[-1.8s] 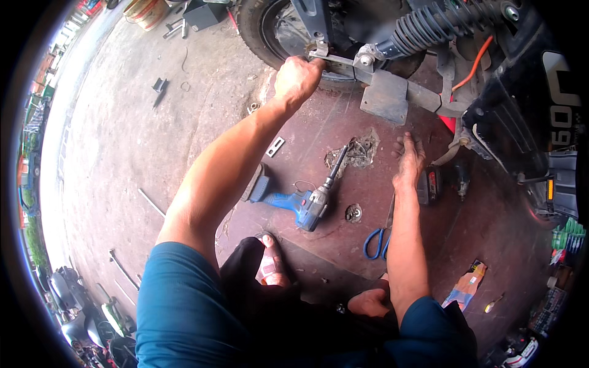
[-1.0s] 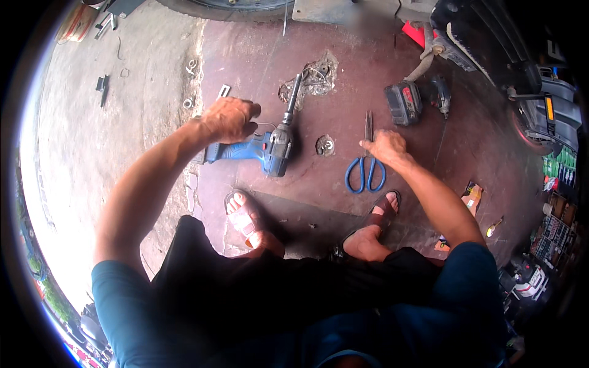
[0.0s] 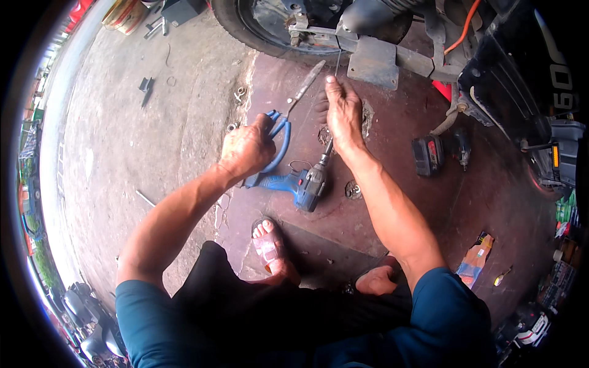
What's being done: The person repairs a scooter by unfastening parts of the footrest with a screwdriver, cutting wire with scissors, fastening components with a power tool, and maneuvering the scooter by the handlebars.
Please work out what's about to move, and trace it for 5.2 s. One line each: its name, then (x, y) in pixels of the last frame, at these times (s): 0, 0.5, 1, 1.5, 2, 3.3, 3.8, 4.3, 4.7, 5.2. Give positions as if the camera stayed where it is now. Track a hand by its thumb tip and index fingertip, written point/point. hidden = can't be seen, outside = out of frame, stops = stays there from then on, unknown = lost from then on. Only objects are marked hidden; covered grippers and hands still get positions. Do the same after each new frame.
blue-handled scissors: (288, 110) (293, 84) (297, 76) (330, 102) (368, 100) (366, 93) (370, 92) (371, 91) (356, 107) (352, 228)
black zip tie: (338, 63) (340, 59) (343, 60) hidden hidden hidden hidden hidden hidden (345, 106)
black zip tie: hidden hidden hidden (426, 101) (423, 90) (421, 85) (420, 86) (420, 85) (409, 109) (399, 157)
left hand: (272, 142)/(267, 124) (266, 106)/(273, 95) (266, 90)/(271, 89) (299, 118)/(309, 100) (346, 123)/(350, 110) (347, 106)/(353, 98) (354, 107)/(360, 97) (354, 117)/(361, 102) (349, 119)/(353, 111) (316, 199)/(328, 177)
right hand: (329, 80)/(327, 89) (334, 61)/(344, 55) (337, 61)/(342, 59) (427, 94)/(413, 91) (426, 88)/(422, 90) (420, 86)/(415, 88) (421, 89)/(414, 91) (420, 90)/(413, 88) (409, 111)/(405, 109) (348, 151)/(353, 144)

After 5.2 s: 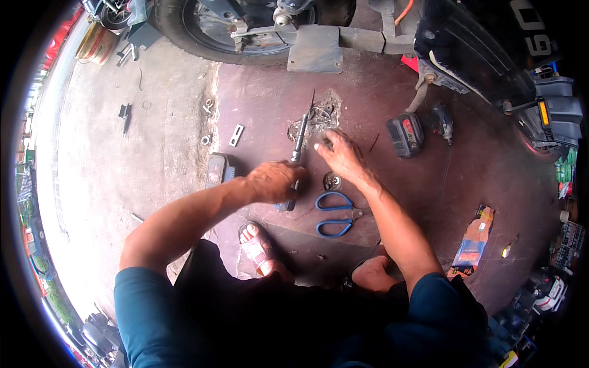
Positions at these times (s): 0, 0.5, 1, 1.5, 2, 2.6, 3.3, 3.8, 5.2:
blue cordless impact wrench: (276, 189) (264, 182) (289, 202) (278, 192) (301, 212) (346, 267) (346, 267) hidden hidden
dark cordless driver with red-labeled battery: (420, 131) (420, 131) (425, 126) (436, 198) (418, 296) hidden hidden hidden hidden
left hand: (294, 198)/(304, 174) (252, 198)/(261, 169) (273, 204)/(284, 187) (259, 200)/(274, 180) (282, 225)/(294, 214) (388, 268)/(406, 240) unknown
right hand: (320, 145)/(325, 137) (305, 158)/(312, 152) (386, 131)/(416, 117) (410, 237)/(422, 207) (384, 306)/(407, 299) (493, 245)/(502, 235) unknown

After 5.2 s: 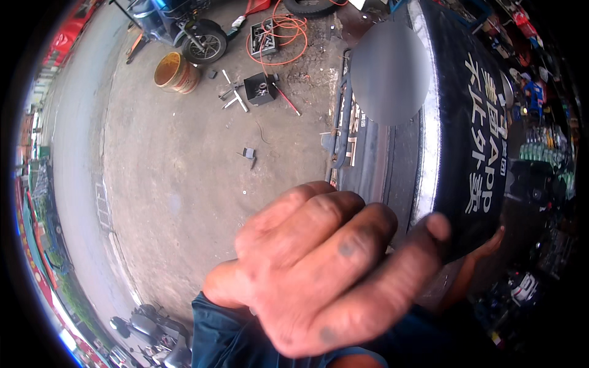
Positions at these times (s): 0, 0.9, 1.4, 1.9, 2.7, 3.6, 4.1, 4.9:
red and black power cable: hidden hidden hidden (470, 133) (470, 133) (470, 133) (450, 130) (471, 185)
left hand: (398, 247)/(410, 212) (218, 93)/(222, 72) outside outside (469, 14)/(480, 19) (455, 114)/(460, 124) (446, 123)/(443, 123) (500, 164)/(498, 171)
right hand: (493, 228)/(496, 221) (498, 184)/(502, 187) (488, 209)/(495, 215) (448, 295)/(443, 307) (443, 253)/(439, 267) (350, 28)/(346, 33) (419, 91)/(410, 98) (404, 101)/(398, 100)

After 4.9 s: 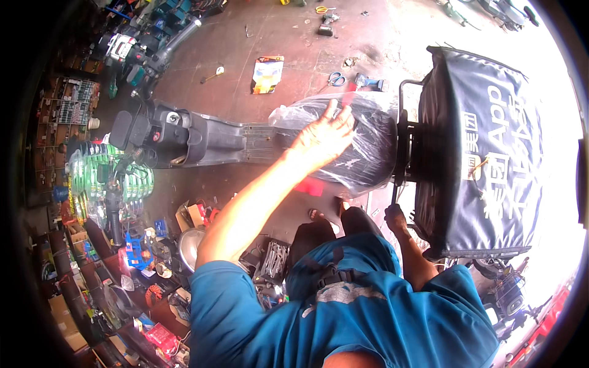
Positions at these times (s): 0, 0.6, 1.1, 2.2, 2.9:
black scooter with delivery box: (304, 143) (290, 139) (271, 140) (237, 124) (198, 116)
red and black power cable: (345, 115) (332, 141) (332, 141) (332, 141) hidden
left hand: (339, 140)/(349, 128) (131, 218)/(105, 216) (119, 221)/(109, 217) (100, 177)/(92, 171) (104, 145)/(98, 142)
right hand: (387, 208)/(390, 209) (393, 207)/(395, 210) (406, 201)/(406, 211) (377, 224)/(381, 224) (328, 191)/(323, 201)

